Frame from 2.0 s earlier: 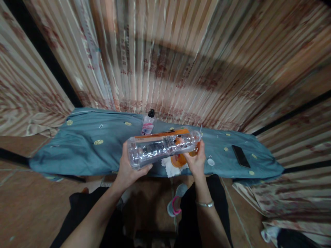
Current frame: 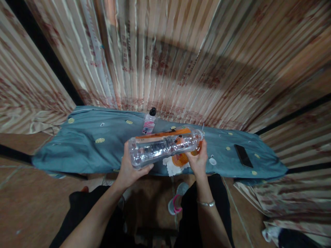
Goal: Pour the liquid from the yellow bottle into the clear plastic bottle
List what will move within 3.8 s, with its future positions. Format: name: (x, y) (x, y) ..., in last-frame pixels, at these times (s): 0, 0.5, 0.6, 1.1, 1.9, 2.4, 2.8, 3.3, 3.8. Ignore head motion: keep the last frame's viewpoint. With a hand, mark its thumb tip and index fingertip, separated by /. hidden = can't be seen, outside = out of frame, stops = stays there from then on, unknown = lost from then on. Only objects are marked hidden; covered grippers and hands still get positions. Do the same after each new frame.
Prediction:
left hand: (153, 162)/(139, 143) (154, 163)/(139, 143) (153, 163)/(139, 144) (154, 164)/(137, 142) (153, 166)/(136, 145) (152, 167)/(137, 149) (153, 167)/(138, 148) (153, 166)/(138, 147) (153, 168)/(140, 159)

